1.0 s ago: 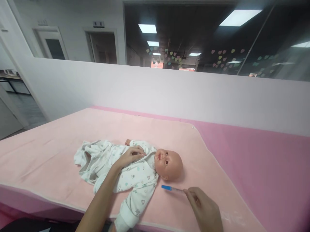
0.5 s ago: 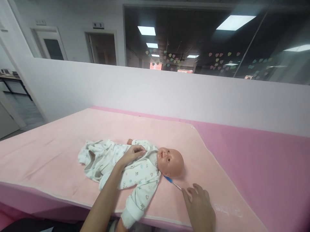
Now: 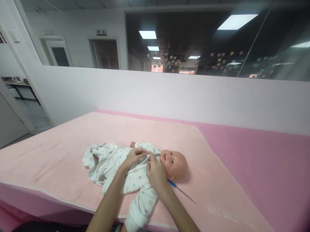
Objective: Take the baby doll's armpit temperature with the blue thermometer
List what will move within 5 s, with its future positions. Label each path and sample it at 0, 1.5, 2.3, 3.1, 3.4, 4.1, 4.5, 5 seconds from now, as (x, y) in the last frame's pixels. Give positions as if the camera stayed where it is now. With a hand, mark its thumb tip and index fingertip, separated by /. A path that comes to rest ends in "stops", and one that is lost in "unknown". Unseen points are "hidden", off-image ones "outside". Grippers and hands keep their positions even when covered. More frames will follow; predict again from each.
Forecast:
left hand: (148, 153)/(149, 153) (148, 164)/(151, 162) (148, 163)/(148, 163) (149, 159)/(149, 157) (148, 159)/(149, 157) (138, 168)/(139, 161) (138, 168)/(140, 163) (140, 166)/(142, 164)
right hand: (150, 163)/(148, 152) (150, 164)/(149, 166) (152, 165)/(149, 165) (150, 164)/(147, 165) (149, 164)/(147, 165) (141, 165)/(136, 161) (142, 165)/(137, 164) (143, 163)/(139, 163)

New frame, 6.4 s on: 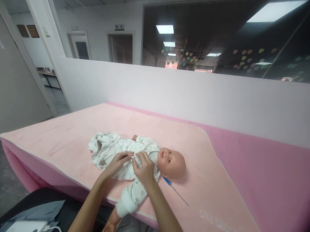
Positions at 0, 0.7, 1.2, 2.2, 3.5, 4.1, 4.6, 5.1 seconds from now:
left hand: (132, 156)/(135, 157) (123, 162)/(126, 156) (124, 160)/(129, 153) (122, 159)/(125, 153) (125, 162)/(129, 155) (124, 162)/(122, 158) (125, 161)/(126, 158) (119, 157)/(120, 154)
right hand: (135, 158)/(135, 155) (128, 161)/(128, 159) (130, 158)/(129, 155) (128, 158)/(131, 159) (129, 159)/(130, 160) (129, 159)/(130, 160) (132, 158)/(131, 159) (141, 159)/(140, 152)

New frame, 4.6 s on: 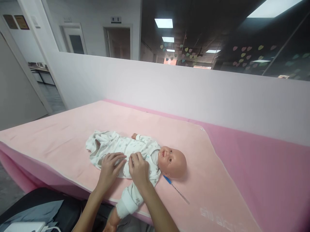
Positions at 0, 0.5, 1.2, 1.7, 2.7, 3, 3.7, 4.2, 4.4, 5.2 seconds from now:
blue-tipped thermometer: (175, 189) (175, 189) (174, 188) (184, 193) (175, 196) (168, 188) (168, 190) stops
left hand: (125, 160)/(126, 157) (118, 157)/(119, 154) (110, 157)/(112, 153) (109, 158)/(112, 154) (107, 156)/(106, 147) (114, 157)/(115, 149) (148, 160)/(149, 160) (144, 158)/(149, 154) (148, 161)/(149, 156) (144, 159)/(147, 158)
right hand: (131, 157)/(130, 158) (141, 159)/(140, 152) (180, 188)/(178, 184) (201, 199)/(200, 213) (182, 194)/(185, 210) (172, 192)/(175, 205) (175, 193)/(174, 202) (175, 193)/(174, 202) stops

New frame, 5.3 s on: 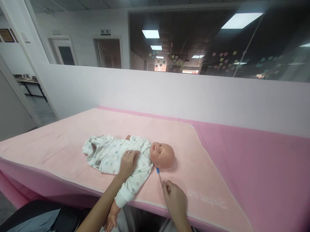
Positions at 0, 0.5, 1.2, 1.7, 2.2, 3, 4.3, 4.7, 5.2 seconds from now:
left hand: (137, 154)/(140, 153) (131, 156)/(134, 152) (127, 154)/(129, 154) (127, 155)/(130, 153) (128, 157)/(131, 154) (128, 157)/(131, 155) (128, 157)/(131, 156) (125, 156)/(126, 153) (117, 157)/(119, 157)
right hand: (165, 181)/(166, 191) (165, 181)/(166, 191) (167, 180)/(167, 192) (135, 158)/(135, 154) (134, 155)/(131, 152) (133, 155)/(130, 155) (133, 157)/(130, 157) stops

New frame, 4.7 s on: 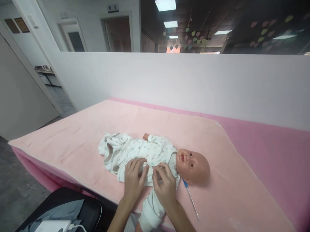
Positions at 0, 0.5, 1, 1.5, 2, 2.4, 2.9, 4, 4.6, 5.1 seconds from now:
left hand: (146, 166)/(147, 161) (136, 166)/(139, 166) (135, 166)/(137, 168) (135, 169)/(139, 168) (135, 170)/(142, 166) (135, 170)/(141, 168) (138, 168)/(140, 164) (136, 168)/(139, 162) stops

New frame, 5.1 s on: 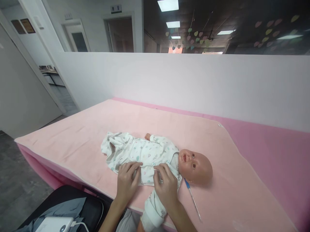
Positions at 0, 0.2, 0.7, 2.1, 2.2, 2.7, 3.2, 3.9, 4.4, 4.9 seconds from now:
blue-tipped thermometer: (193, 200) (193, 200) (193, 200) (215, 151) (180, 150) hidden hidden hidden hidden hidden
left hand: (138, 168)/(142, 164) (137, 168)/(141, 164) (137, 168)/(141, 164) (162, 141)/(161, 141) (162, 141)/(162, 141) (165, 148)/(164, 148) (162, 137)/(162, 149) (162, 136)/(159, 143) (162, 136)/(158, 141) (161, 137)/(158, 140)
right hand: (158, 171)/(154, 170) (158, 171)/(153, 170) (158, 170)/(153, 170) (218, 163)/(212, 159) (195, 156)/(191, 157) (171, 144)/(168, 142) (169, 147)/(166, 152) (193, 150)/(189, 150) (198, 152)/(192, 152) (199, 153)/(193, 153)

